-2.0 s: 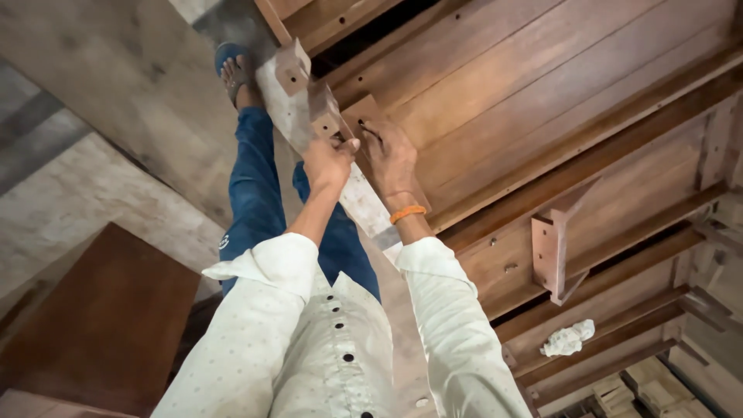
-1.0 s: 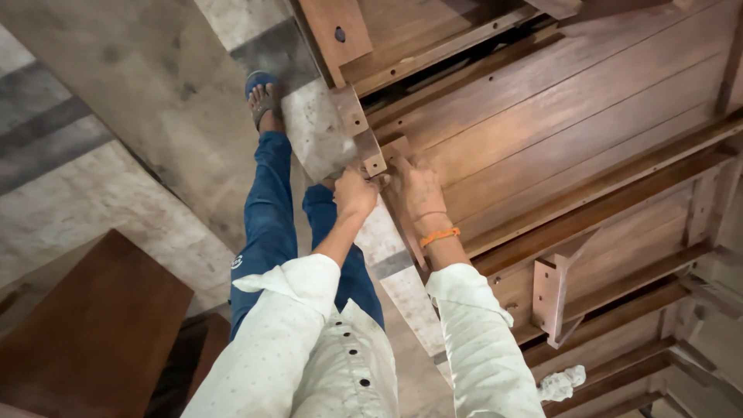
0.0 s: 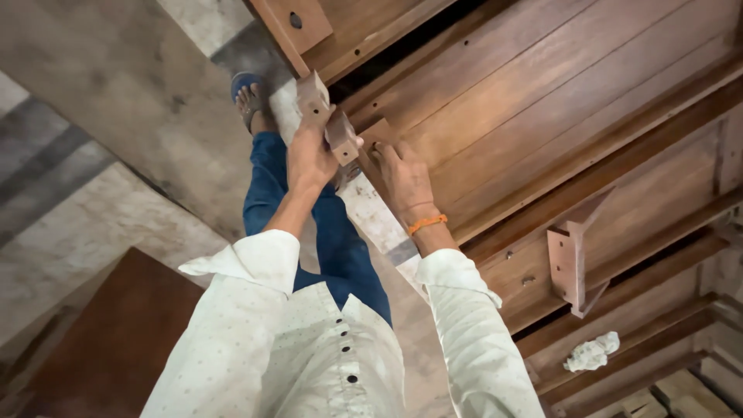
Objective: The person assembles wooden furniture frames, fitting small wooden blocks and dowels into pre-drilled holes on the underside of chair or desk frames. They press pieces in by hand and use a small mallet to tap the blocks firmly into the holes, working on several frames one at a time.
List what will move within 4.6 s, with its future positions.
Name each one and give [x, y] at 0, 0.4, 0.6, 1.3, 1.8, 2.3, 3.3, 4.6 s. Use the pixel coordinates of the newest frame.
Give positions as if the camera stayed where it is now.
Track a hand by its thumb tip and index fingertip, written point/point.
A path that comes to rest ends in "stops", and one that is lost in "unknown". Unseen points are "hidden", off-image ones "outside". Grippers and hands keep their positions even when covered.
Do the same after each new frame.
wooden leg frame with mounting plate: [380, 182] [386, 183] [391, 183] [397, 182] [397, 186] [407, 190] [388, 194] hidden
left hand: [359, 141]/[333, 107] [356, 141]/[331, 106] [361, 143]/[335, 106] [361, 143]/[330, 107] [361, 142]/[334, 106] [358, 143]/[341, 122] [354, 143]/[339, 127] [132, 62]/[130, 60]
right hand: [377, 159]/[376, 146] [368, 157]/[378, 150] [367, 158]/[373, 149] [376, 163]/[379, 148] [380, 163]/[386, 150] [406, 263]/[411, 258] [416, 245]/[413, 242] unknown

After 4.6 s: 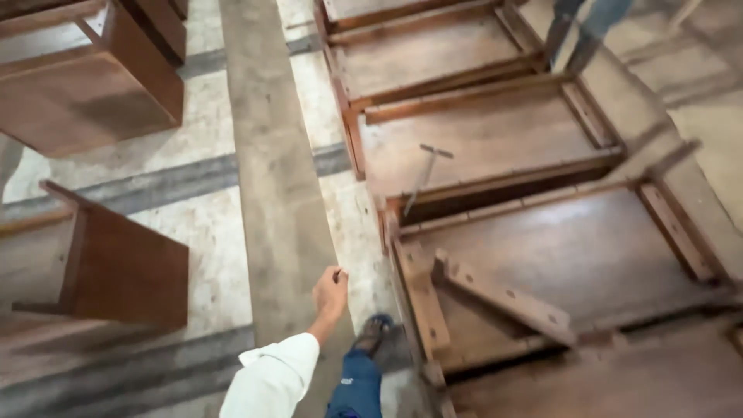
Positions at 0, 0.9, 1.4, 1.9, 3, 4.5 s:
metal T-handle hex wrench: [423, 176] [380, 110] [424, 126] [481, 334] outside outside
left hand: [346, 273]/[344, 273] [376, 156]/[373, 165] [408, 161]/[411, 169] [394, 309]/[398, 316] [443, 377]/[430, 345] [437, 381]/[426, 346]

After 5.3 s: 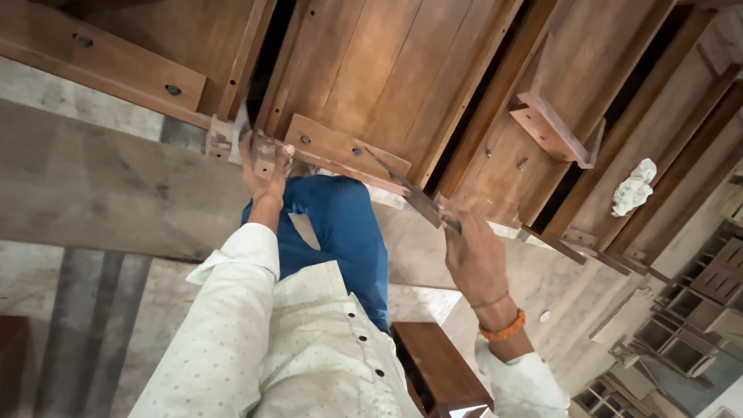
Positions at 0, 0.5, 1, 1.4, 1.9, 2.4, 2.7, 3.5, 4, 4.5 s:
metal T-handle hex wrench: [412, 189] [410, 189] [408, 190] [401, 185] [397, 179] [389, 185] [395, 189] [380, 193] [392, 188] [378, 190]
left hand: [294, 151]/[254, 132] [290, 148]/[252, 130] [291, 145]/[251, 131] [291, 147]/[252, 131] [292, 149]/[253, 131] [289, 152]/[251, 133] [287, 153]/[252, 133] [264, 147]/[248, 137] [288, 157]/[251, 136] [279, 150]/[253, 132]
right hand: [446, 228]/[446, 210] [440, 222]/[442, 212] [436, 229]/[427, 206] [445, 218]/[424, 196] [437, 223]/[428, 184] [429, 220]/[414, 195] [444, 224]/[424, 198] [428, 229]/[404, 204] [425, 218]/[429, 167] [432, 229]/[404, 204]

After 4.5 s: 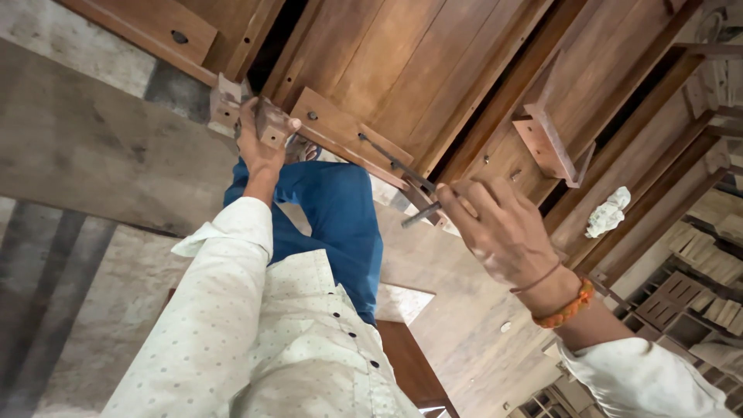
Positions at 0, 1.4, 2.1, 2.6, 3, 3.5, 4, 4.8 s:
left hand: [289, 123]/[263, 99] [291, 124]/[260, 99] [251, 105]/[254, 96] [249, 105]/[254, 97] [295, 124]/[258, 97] [252, 105]/[257, 97] [241, 102]/[252, 93] [286, 119]/[256, 93]
right hand: [461, 219]/[439, 189] [453, 198]/[441, 187] [450, 210]/[427, 183] [440, 204]/[427, 188] [452, 190]/[449, 180] [435, 198]/[443, 149] [453, 200]/[438, 165] [454, 211]/[433, 185]

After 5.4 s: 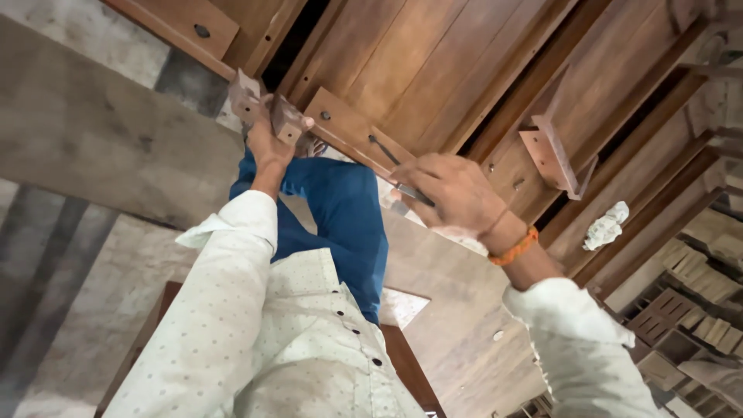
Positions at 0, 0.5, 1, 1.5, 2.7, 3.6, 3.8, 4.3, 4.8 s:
metal T-handle hex wrench: [397, 164] [406, 157] [401, 163] [399, 165] [404, 182] [379, 184] [378, 182] [354, 183] [362, 182]
wooden leg frame with mounting plate: [360, 145] [353, 137] [353, 141] [348, 136] [348, 148] [342, 156] [341, 153] [342, 157] [341, 160]
dark metal bolt: [373, 138] [367, 130] [365, 134] [361, 133] [357, 145] [340, 144] [340, 143] [327, 150] [326, 150]
left hand: [305, 122]/[270, 95] [299, 119]/[266, 93] [302, 120]/[260, 94] [293, 112]/[255, 84] [338, 146]/[337, 159] [335, 137]/[316, 156] stops
right hand: [398, 200]/[397, 184] [435, 143]/[441, 139] [435, 186]/[435, 168] [404, 181]/[403, 154] [428, 186]/[463, 162] [407, 210]/[402, 189] [418, 229]/[397, 197] [366, 237]/[361, 210] [386, 183]/[403, 154]

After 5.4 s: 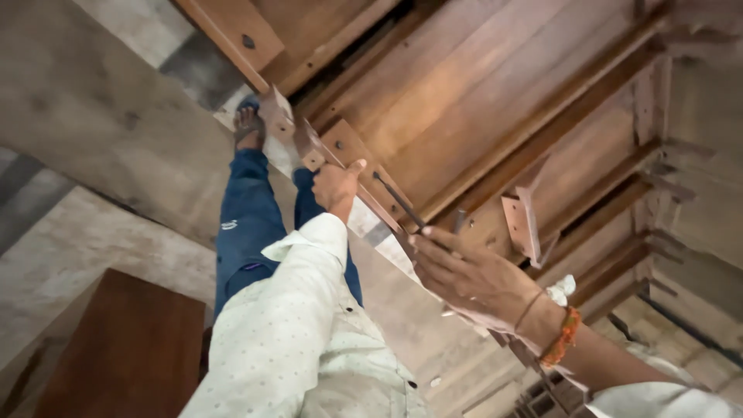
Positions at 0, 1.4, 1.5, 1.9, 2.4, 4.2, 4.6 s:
metal T-handle hex wrench: [412, 216] [445, 217] [446, 216] [445, 218] [439, 217] hidden [394, 241]
wooden leg frame with mounting plate: [362, 186] [386, 184] [386, 184] [380, 182] [380, 184] hidden [368, 215]
dark metal bolt: [376, 175] [422, 192] [423, 191] [420, 193] [413, 191] hidden [348, 263]
left hand: [362, 162]/[338, 171] [341, 150]/[324, 124] [343, 149]/[322, 122] [339, 151]/[317, 120] [339, 152]/[316, 122] [290, 172]/[289, 182] [341, 191]/[308, 177]
right hand: [439, 310]/[415, 258] [459, 247]/[463, 244] [459, 248]/[464, 245] [464, 248]/[466, 241] [458, 242]/[461, 236] unknown

